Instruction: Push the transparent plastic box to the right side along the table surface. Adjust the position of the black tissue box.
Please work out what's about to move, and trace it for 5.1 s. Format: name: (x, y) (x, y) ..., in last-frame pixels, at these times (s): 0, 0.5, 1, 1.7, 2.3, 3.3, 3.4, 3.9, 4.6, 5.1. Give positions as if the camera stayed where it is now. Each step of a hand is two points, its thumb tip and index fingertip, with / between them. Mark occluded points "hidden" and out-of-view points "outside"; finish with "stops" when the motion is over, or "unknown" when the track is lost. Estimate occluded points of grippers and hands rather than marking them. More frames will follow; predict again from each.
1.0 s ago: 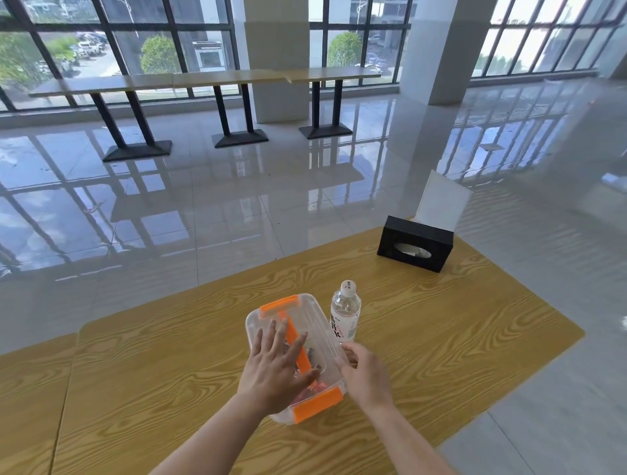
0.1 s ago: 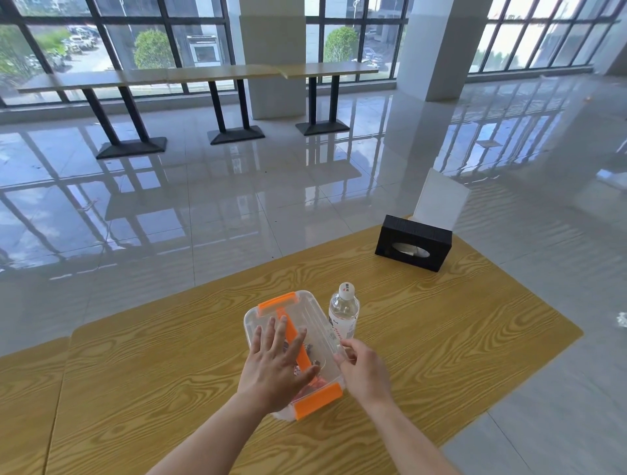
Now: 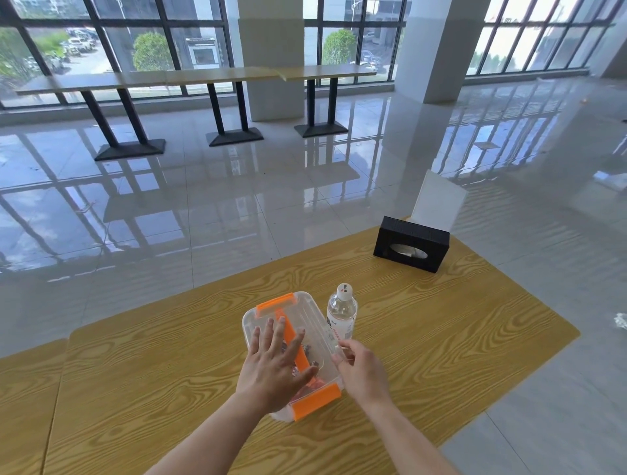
transparent plastic box with orange latches: (292, 355) (292, 354) (280, 334) stops
black tissue box: (411, 245) (411, 245) (411, 245) (411, 245) (411, 245) (413, 240) (415, 241) (414, 261) (415, 256) (414, 252)
left hand: (317, 363)/(301, 323) (315, 359)/(298, 317) (321, 357)/(306, 309) (442, 320)/(426, 272) (461, 263)/(447, 232) (397, 227)/(378, 229) (397, 225)/(382, 228) (389, 239)/(382, 239) (399, 267)/(388, 253) (411, 265)/(403, 241)
right hand: (335, 352)/(339, 337) (336, 360)/(339, 333) (345, 352)/(352, 328) (445, 301)/(448, 274) (491, 255)/(491, 236) (439, 247)/(440, 226) (440, 245)/(439, 228) (441, 243)/(436, 241) (442, 259)/(440, 240) (444, 261)/(437, 237)

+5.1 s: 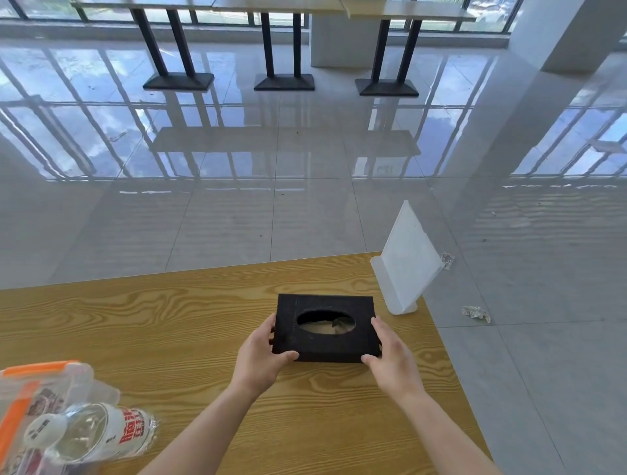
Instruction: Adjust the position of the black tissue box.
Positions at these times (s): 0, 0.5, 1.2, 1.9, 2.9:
black tissue box: (326, 327) (328, 312) (336, 294) stops
left hand: (296, 355)/(291, 317) (304, 340)/(293, 299) (315, 321)/(300, 283) stops
right hand: (364, 357)/(375, 314) (369, 335)/(374, 299) (379, 310)/(380, 279) stops

